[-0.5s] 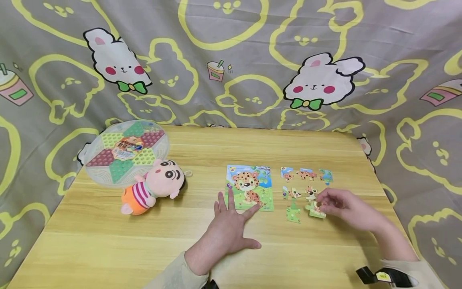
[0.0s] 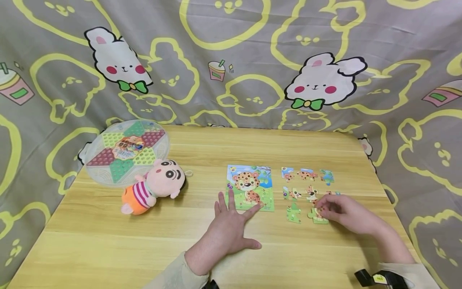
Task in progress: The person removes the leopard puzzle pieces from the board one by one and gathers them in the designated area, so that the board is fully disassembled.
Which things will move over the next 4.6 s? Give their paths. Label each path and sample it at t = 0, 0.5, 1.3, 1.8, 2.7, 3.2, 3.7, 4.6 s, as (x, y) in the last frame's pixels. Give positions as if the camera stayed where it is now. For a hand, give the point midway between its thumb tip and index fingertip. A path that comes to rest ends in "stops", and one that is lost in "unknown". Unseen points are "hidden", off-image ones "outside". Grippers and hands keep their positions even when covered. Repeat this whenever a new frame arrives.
green corner puzzle piece with leopard tail: (266, 201) (266, 201) (266, 201) (266, 201) (266, 200) (266, 200) (265, 197) (300, 195)
right hand: (321, 213) (320, 213) (308, 208) (277, 199) (263, 199) (263, 200) (264, 191) (303, 190)

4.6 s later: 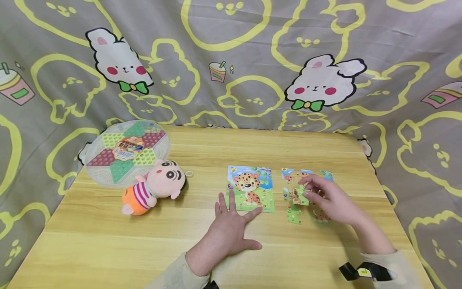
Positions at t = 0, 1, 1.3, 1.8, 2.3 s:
green corner puzzle piece with leopard tail: (300, 196) (343, 217) stops
right hand: (304, 190) (345, 211) stops

